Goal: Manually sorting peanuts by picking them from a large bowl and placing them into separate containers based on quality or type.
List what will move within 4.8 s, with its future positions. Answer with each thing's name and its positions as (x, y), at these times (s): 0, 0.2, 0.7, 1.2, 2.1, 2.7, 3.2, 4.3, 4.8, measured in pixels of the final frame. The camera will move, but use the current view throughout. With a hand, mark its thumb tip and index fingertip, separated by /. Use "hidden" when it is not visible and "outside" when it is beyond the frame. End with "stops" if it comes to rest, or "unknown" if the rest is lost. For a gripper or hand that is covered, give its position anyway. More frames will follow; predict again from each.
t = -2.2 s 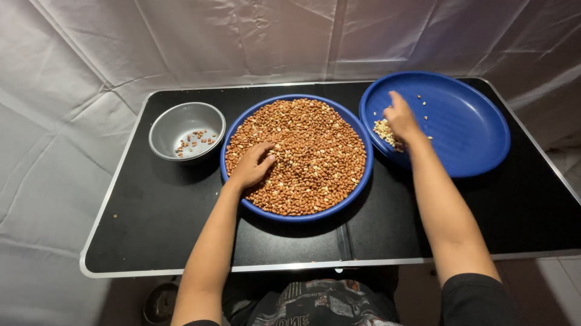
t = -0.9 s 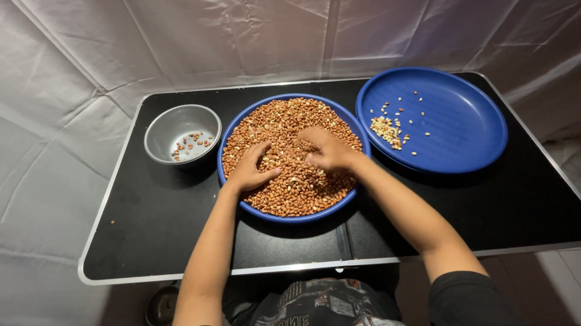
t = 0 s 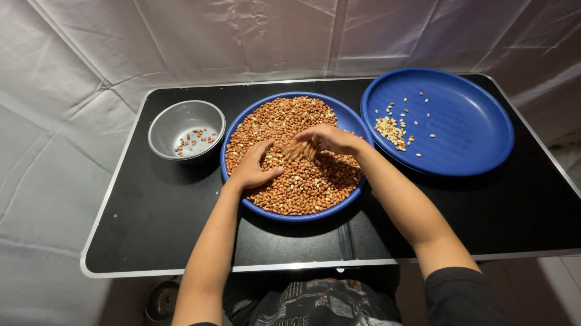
left hand: (283, 174)/(274, 141) (284, 173)/(275, 143) (280, 174)/(277, 144) (276, 159)/(275, 143) (276, 136)/(279, 133) (268, 133)/(266, 130) (303, 170)/(303, 162) (247, 134)/(249, 136) (268, 162)/(268, 156)
right hand: (314, 141)/(292, 137) (322, 139)/(298, 131) (324, 157)/(314, 148) (314, 179)/(311, 154) (312, 150)/(306, 144) (314, 145)/(308, 138) stops

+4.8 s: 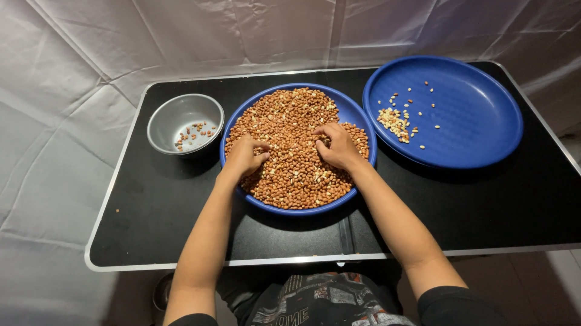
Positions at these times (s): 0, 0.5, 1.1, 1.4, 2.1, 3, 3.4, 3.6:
left hand: (269, 156)/(270, 150) (271, 144)/(268, 145) (269, 156)/(269, 149) (271, 147)/(271, 144) (272, 140)/(271, 139) (268, 148)/(270, 140) (260, 172)/(262, 166) (261, 173)/(265, 164)

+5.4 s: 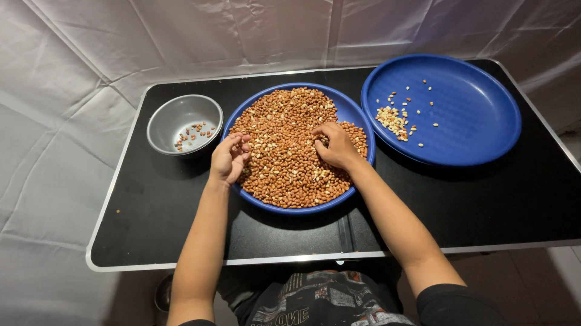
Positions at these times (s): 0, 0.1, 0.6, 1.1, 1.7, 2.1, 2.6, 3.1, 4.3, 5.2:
small bunch of reddish peanuts: (238, 151) (237, 152) hidden hidden hidden hidden hidden hidden hidden (208, 114)
left hand: (240, 138)/(241, 135) (240, 139)/(240, 135) (261, 164)/(263, 156) (257, 144)/(258, 144) (262, 143)/(262, 138) (282, 168)/(282, 156) (291, 174)/(289, 162) (271, 153)/(269, 147) (274, 153)/(276, 148) (212, 112)/(214, 114)

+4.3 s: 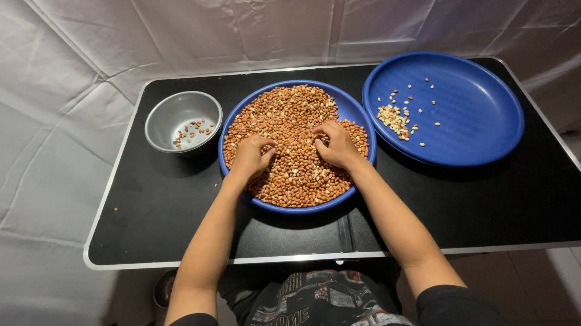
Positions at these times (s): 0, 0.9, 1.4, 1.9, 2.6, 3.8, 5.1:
small bunch of reddish peanuts: hidden (207, 112) (170, 104) hidden hidden hidden hidden
left hand: (274, 151)/(276, 146) (211, 109)/(213, 111) (175, 112)/(173, 98) (208, 101)/(176, 87) (326, 134)/(295, 112) (301, 134)/(296, 112) (288, 143)/(281, 120)
right hand: (316, 141)/(312, 133) (317, 141)/(312, 132) (316, 141)/(312, 131) (316, 140)/(312, 130) (326, 135)/(322, 124) (320, 139)/(316, 119) (310, 122)/(313, 113)

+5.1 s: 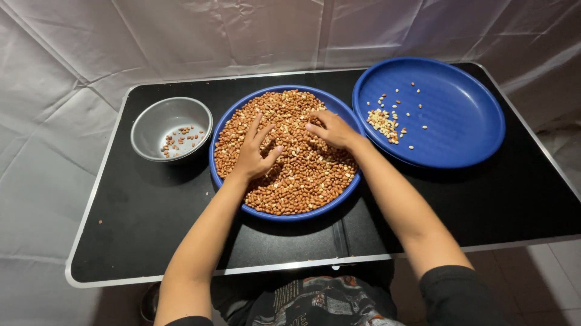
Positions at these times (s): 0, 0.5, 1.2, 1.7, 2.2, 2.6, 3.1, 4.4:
left hand: (283, 148)/(275, 124) (278, 145)/(267, 119) (286, 155)/(271, 125) (272, 154)/(278, 137) (274, 147)/(277, 136) stops
right hand: (304, 126)/(306, 117) (313, 137)/(311, 126) (299, 172)/(296, 138) (312, 141)/(309, 111) (311, 161)/(309, 156) (309, 144)/(309, 142) (305, 144)/(300, 140) (299, 151)/(294, 146)

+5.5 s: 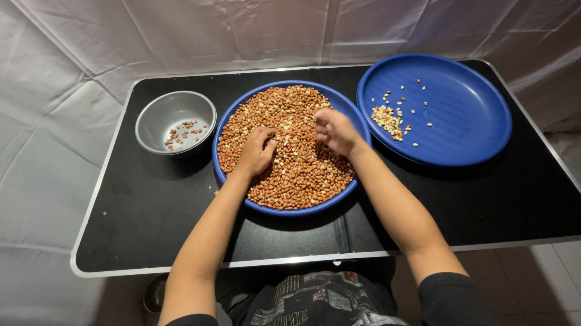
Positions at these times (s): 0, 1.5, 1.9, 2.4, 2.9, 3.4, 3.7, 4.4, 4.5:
small bunch of pale peanuts: (325, 131) (289, 138) (287, 144) (279, 159) (356, 100) (399, 100) (388, 118) stops
left hand: (275, 141)/(277, 132) (272, 141)/(274, 131) (271, 140)/(275, 131) (266, 134)/(273, 130) (267, 134)/(274, 131) (269, 134)/(274, 131) (270, 134)/(274, 130) (276, 138)/(269, 124) (274, 136)/(267, 122)
right hand: (318, 116)/(319, 118) (288, 142)/(284, 136) (287, 150)/(280, 144) (279, 163)/(273, 158) (355, 102)/(352, 102) (393, 104)/(395, 93) (386, 113)/(401, 83) (350, 121)/(344, 100) (334, 128)/(328, 106)

